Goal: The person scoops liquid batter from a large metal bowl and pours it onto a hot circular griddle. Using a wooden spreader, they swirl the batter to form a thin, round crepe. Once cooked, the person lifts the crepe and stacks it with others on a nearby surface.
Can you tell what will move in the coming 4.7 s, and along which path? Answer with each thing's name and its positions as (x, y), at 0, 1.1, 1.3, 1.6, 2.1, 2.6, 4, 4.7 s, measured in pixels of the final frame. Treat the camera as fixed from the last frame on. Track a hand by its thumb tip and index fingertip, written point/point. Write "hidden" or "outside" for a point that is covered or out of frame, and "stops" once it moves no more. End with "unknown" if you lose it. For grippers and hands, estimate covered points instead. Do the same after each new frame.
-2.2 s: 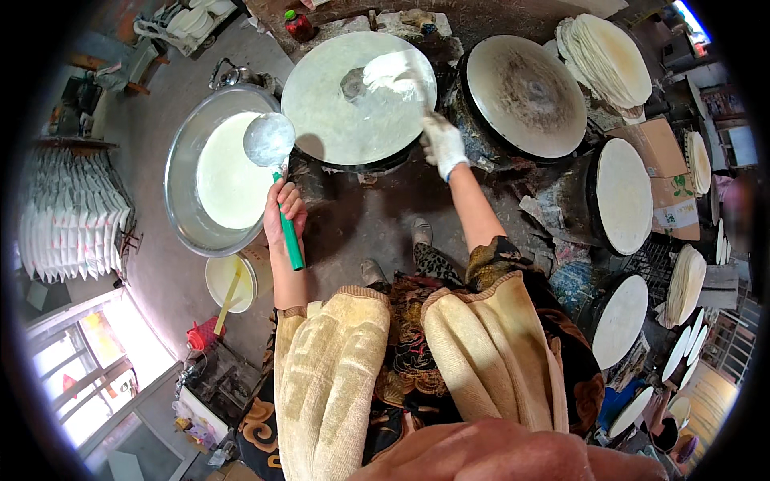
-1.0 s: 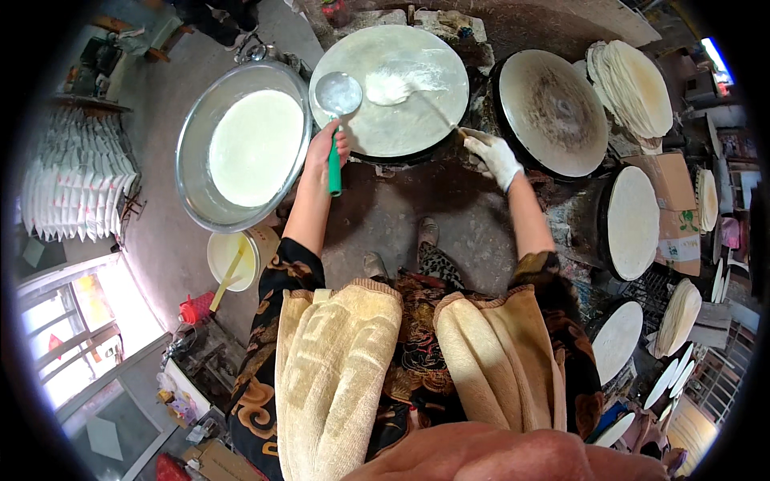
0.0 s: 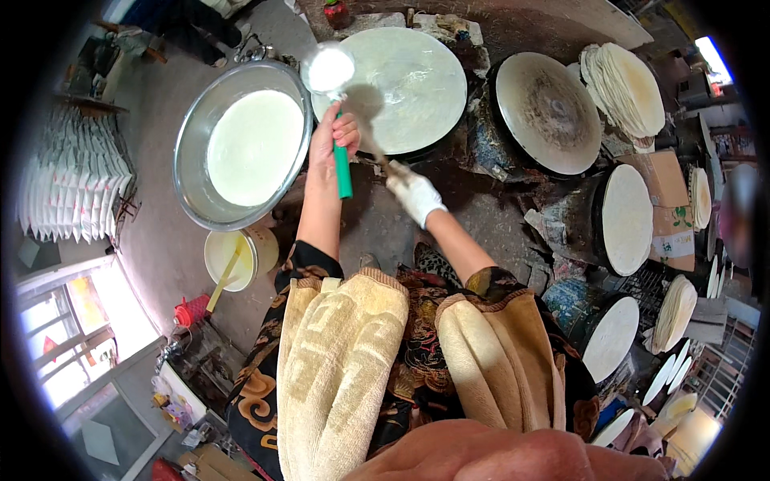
metal ladle with green handle: (334, 101) (274, 185) (259, 190) (237, 189) (256, 173) (132, 89) (304, 92) (561, 134)
long flat spreader with wooden handle: (371, 141) (416, 67) (283, 135) (269, 169) (274, 171) (202, 82) (420, 95) (571, 169)
left hand: (329, 103)/(335, 110) (274, 184)/(278, 193) (261, 187)/(262, 191) (240, 194)/(240, 195) (262, 170)/(263, 173) (142, 86)/(142, 91) (305, 99)/(305, 103) (558, 133)/(552, 134)
right hand: (392, 181)/(395, 167) (426, 112)/(421, 112) (333, 147)/(340, 148) (293, 163)/(298, 165) (293, 176)/(298, 178) (235, 102)/(238, 106) (484, 178)/(486, 162) (564, 211)/(548, 204)

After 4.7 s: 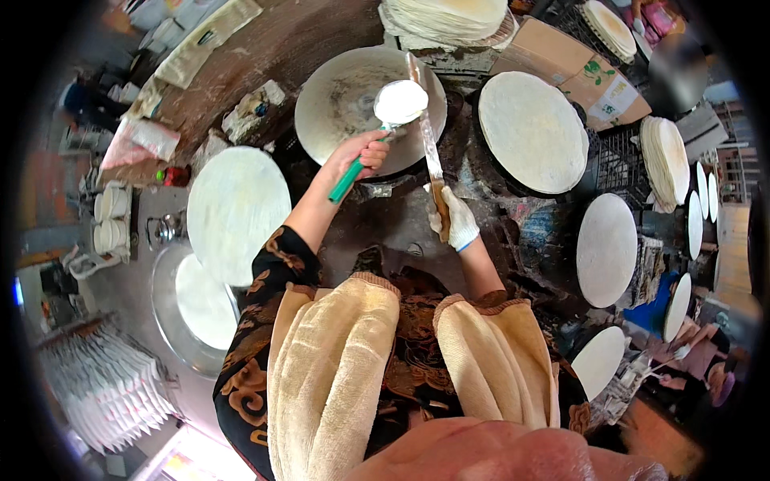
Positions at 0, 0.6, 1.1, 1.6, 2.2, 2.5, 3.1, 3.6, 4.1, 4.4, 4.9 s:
metal ladle with green handle: (385, 130) (384, 73) (342, 72) (308, 93) (300, 123) (293, 145) (315, 188) (327, 198) (223, 226) (221, 235) (224, 227)
long flat spreader with wooden handle: (430, 142) (440, 116) (420, 97) (420, 85) (356, 99) (372, 64) (339, 117) (354, 130) (375, 124) (365, 132) (385, 136)
left hand: (383, 129)/(373, 140) (365, 85)/(379, 67) (324, 92)/(336, 69) (299, 120)/(301, 93) (299, 152)/(290, 127) (297, 174)/(285, 149) (324, 214)/(307, 192) (326, 216)/(313, 197) (232, 224)/(228, 215) (227, 238)/(230, 234) (229, 237)/(228, 224)
right hand: (450, 188)/(433, 191) (441, 173)/(448, 166) (419, 144)/(422, 140) (430, 128)/(431, 124) (405, 124)/(409, 129) (420, 90)/(417, 91) (402, 104)/(399, 106) (414, 88)/(414, 94) (431, 82)/(434, 86) (415, 86)/(414, 88) (444, 85)/(441, 86)

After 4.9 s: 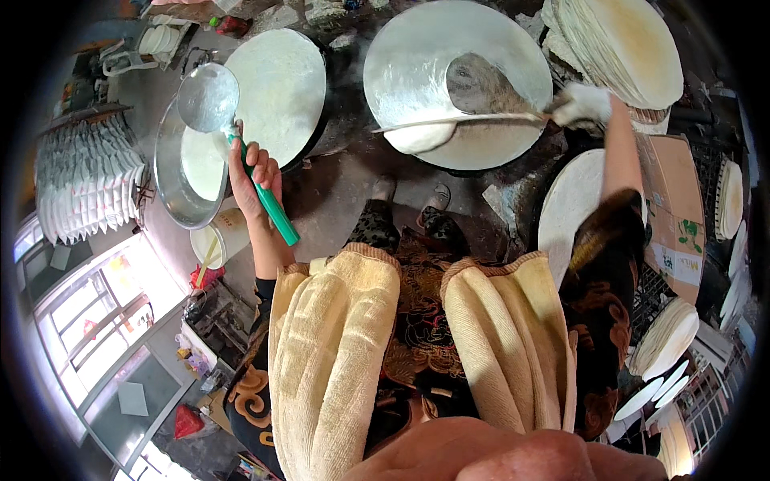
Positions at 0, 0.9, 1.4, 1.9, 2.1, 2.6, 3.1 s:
metal ladle with green handle: (232, 132) (242, 139) (277, 130) (308, 123) (321, 122) (353, 125) (376, 132)
long flat spreader with wooden handle: (463, 118) (491, 137) (512, 131) (530, 136) (509, 131) (517, 139) (534, 137)
left hand: (233, 147)/(239, 130) (253, 140)/(257, 150) (285, 139)/(294, 139) (317, 139)/(321, 142) (325, 138)/(326, 152) (351, 139)/(360, 153) (389, 148)/(402, 133)
right hand: (558, 121)/(555, 117) (492, 202)/(501, 201) (512, 194)/(518, 190) (532, 197)/(538, 197) (516, 195)/(521, 193) (532, 199)/(540, 195) (515, 164)/(515, 154)

